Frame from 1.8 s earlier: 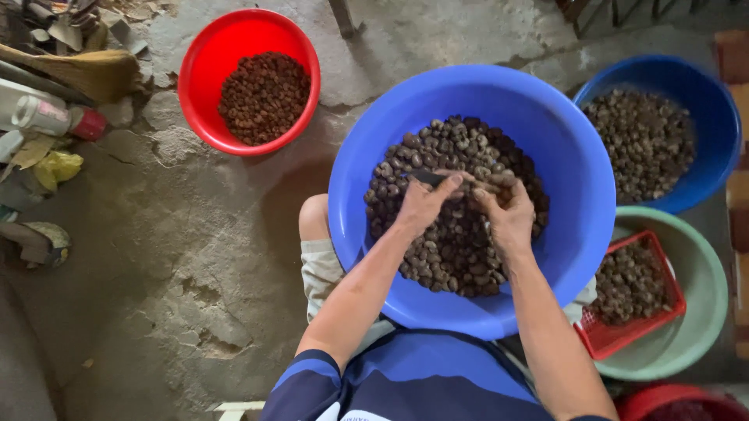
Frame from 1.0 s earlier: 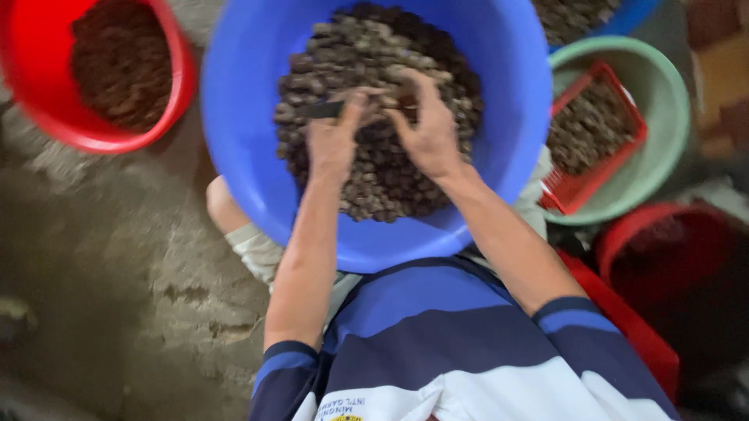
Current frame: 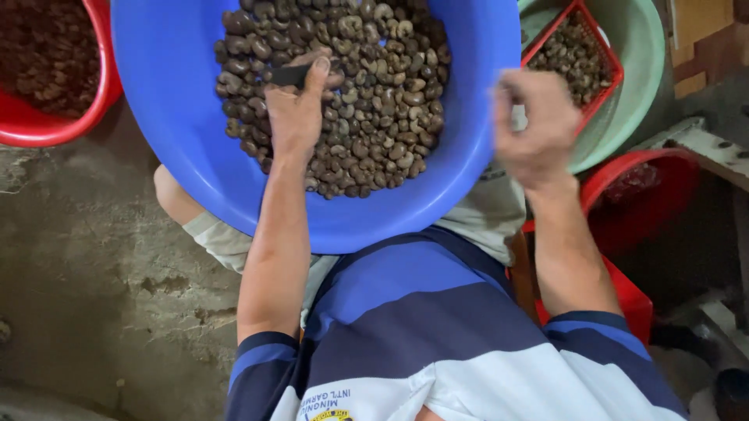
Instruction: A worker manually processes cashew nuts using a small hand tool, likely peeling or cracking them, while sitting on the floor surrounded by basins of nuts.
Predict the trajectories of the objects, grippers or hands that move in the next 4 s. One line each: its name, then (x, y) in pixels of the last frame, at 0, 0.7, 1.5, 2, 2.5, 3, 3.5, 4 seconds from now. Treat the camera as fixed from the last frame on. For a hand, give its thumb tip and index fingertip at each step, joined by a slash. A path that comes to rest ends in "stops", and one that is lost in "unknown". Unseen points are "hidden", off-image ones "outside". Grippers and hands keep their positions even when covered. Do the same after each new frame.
small black knife: (295, 75) (289, 77) (283, 88) (278, 87) (283, 79) stops
cashew nut: hidden hidden (332, 66) (331, 65) (334, 53) (346, 50) (339, 57) (339, 61)
left hand: (325, 67)/(324, 55) (304, 61)/(315, 54) (303, 70)/(317, 60) (306, 70)/(320, 60) (315, 64)/(321, 56) (319, 65)/(329, 53) (318, 61)/(327, 49) (320, 67)/(331, 53)
right hand: (502, 86)/(500, 76) (348, 102)/(352, 90) (335, 78)/(338, 54) (336, 78)/(339, 52) (333, 78)/(340, 46) (347, 71)/(348, 34) (338, 75)/(341, 40) (336, 81)/(341, 44)

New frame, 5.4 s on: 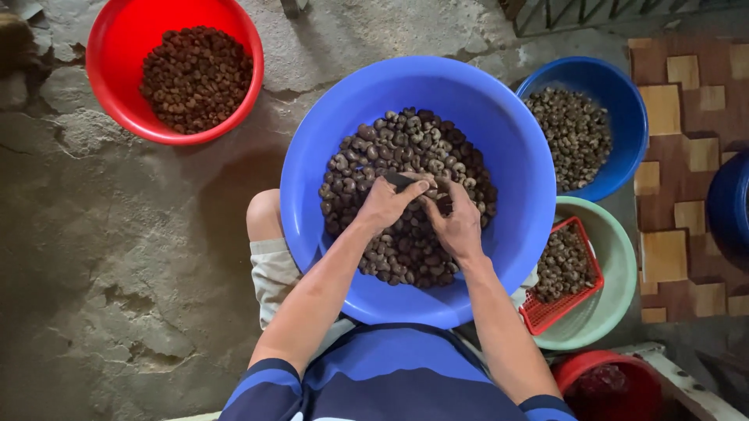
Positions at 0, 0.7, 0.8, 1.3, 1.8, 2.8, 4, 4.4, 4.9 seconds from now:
small black knife: (401, 180) (396, 181) (397, 183) (402, 179) (418, 170) (417, 170) (418, 177) (413, 179) (405, 184)
cashew nut: (435, 189) (434, 188) (434, 190) (444, 187) (632, 272) hidden hidden hidden hidden
left hand: (425, 181)/(431, 179) (424, 181)/(432, 176) (427, 182)/(434, 178) (435, 181)/(436, 176) (438, 171)/(440, 167) (440, 171)/(442, 166) (445, 181)/(449, 178) (438, 184)/(441, 181) (430, 183)/(438, 185)
right hand: (426, 196)/(439, 181) (443, 189)/(430, 183) (446, 187)/(430, 182) (456, 189)/(444, 190) (619, 272)/(629, 266) (472, 207)/(475, 188) (450, 191)/(459, 171) (444, 193)/(456, 178) (441, 199)/(449, 188)

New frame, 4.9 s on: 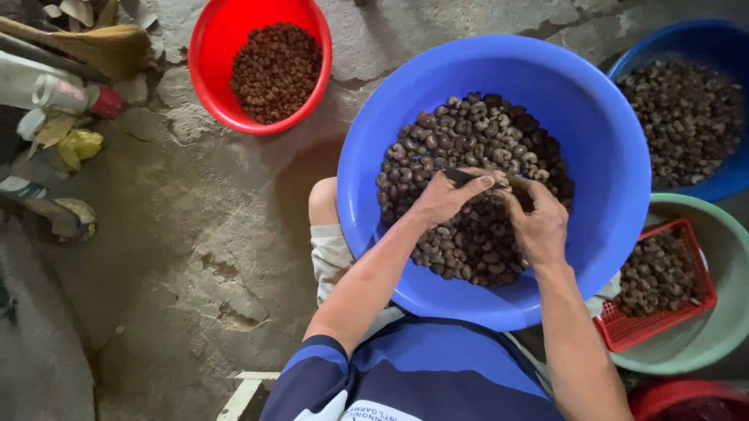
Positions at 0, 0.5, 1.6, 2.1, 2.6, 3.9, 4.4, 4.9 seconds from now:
cashew nut: (502, 187) (503, 183) (506, 185) (510, 190) (509, 190) (507, 191) (509, 194) (724, 274)
right hand: (502, 194)/(513, 183) (512, 191)/(512, 192) (520, 189)/(514, 185) (516, 191)/(520, 183) (509, 196)/(519, 188) (502, 198)/(518, 193) (506, 196)/(518, 195) (712, 274)/(734, 275)

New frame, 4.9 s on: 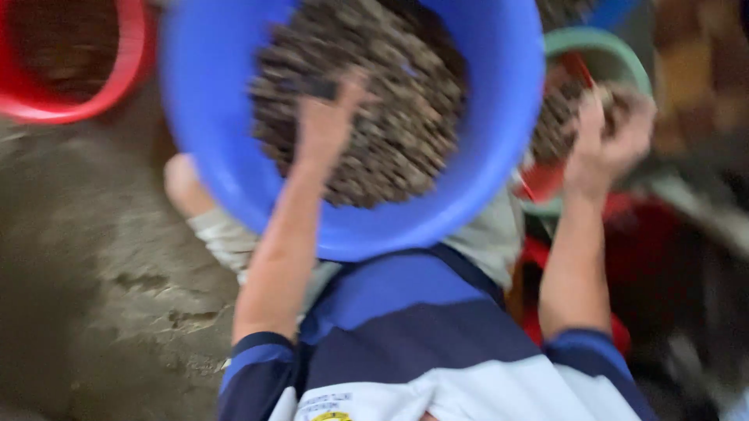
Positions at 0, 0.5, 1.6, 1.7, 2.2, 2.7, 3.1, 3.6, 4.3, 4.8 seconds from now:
small black knife: (318, 88) (336, 81) (340, 76) (343, 78) (332, 79) (334, 81) (331, 79) (323, 79) (337, 80) (335, 79)
cashew nut: (602, 96) (617, 140) hidden hidden hidden hidden hidden hidden hidden hidden
cashew nut: hidden hidden hidden hidden (390, 69) (387, 73) (387, 71) (374, 68) (393, 73) (414, 71)
left hand: (357, 85)/(363, 77) (368, 81)/(369, 69) (370, 60)/(374, 61) (373, 57)/(373, 55) (368, 60)/(359, 50) (358, 69)/(360, 66) (355, 69)/(355, 61) (359, 61)/(360, 63) (367, 66)/(367, 58) (361, 64)/(361, 57)
right hand: (592, 100)/(610, 93) (607, 138)/(620, 129) (401, 93)/(409, 74) (396, 78)/(403, 59) (395, 71)/(399, 52) (392, 79)/(400, 57) (397, 81)/(392, 65) (378, 76)/(380, 71) (398, 79)/(391, 81) (413, 80)/(413, 56)

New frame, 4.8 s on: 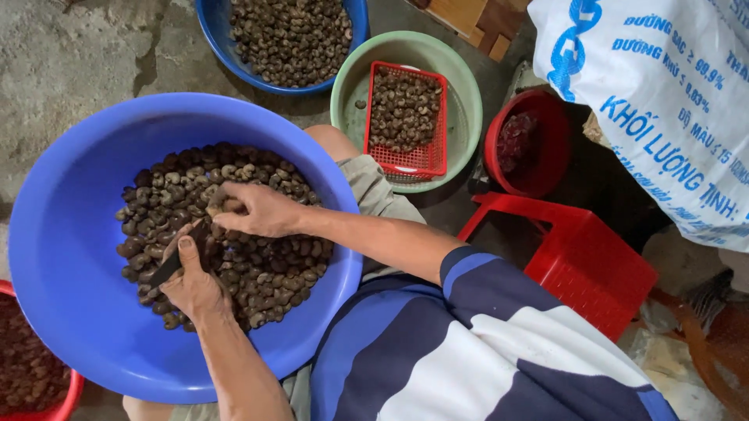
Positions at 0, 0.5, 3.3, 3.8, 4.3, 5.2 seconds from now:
small black knife: (173, 261) (177, 254) (176, 249) (176, 251) (179, 252) (144, 271)
cashew nut: (219, 207) (388, 104) hidden hidden hidden hidden
left hand: (180, 236)/(182, 227) (189, 227)/(183, 228) (197, 224)/(168, 240) (197, 218)/(166, 244) (203, 221)/(196, 228) (141, 255)/(149, 245)
right hand: (218, 218)/(214, 197) (383, 112)/(384, 100) (748, 151)/outside (714, 159)/(727, 146) unknown

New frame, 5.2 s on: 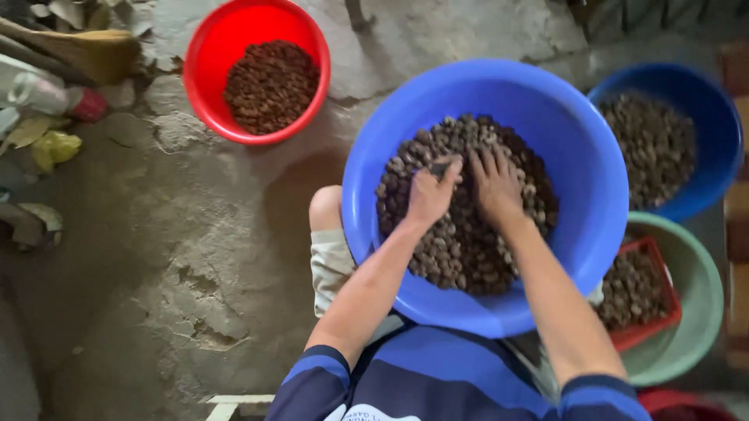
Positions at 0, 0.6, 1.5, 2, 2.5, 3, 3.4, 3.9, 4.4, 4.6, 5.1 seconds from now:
small black knife: (440, 170) (453, 177) (445, 176) (439, 170) (394, 185) (413, 278) (418, 262) (407, 249) (408, 250) (403, 234) (463, 170)
cashew nut: hidden (482, 184) (481, 177) (518, 183) hidden hidden hidden hidden hidden hidden hidden
left hand: (460, 165)/(459, 163) (470, 177)/(475, 174) (466, 173)/(472, 169) (464, 169)/(467, 169) (421, 178)/(429, 167) (428, 261)/(430, 250) (432, 248)/(436, 237) (428, 241)/(426, 230) (430, 237)/(431, 227) (429, 226)/(432, 213) (480, 174)/(481, 166)
right hand: (477, 177)/(472, 149) (478, 190)/(471, 186) (482, 184)/(483, 176) (515, 191)/(526, 180) (679, 285)/(682, 276) (591, 296)/(587, 301) (611, 294)/(608, 298) (651, 314)/(659, 312) (626, 226)/(627, 212) (537, 168)/(534, 150) (485, 190)/(492, 182)

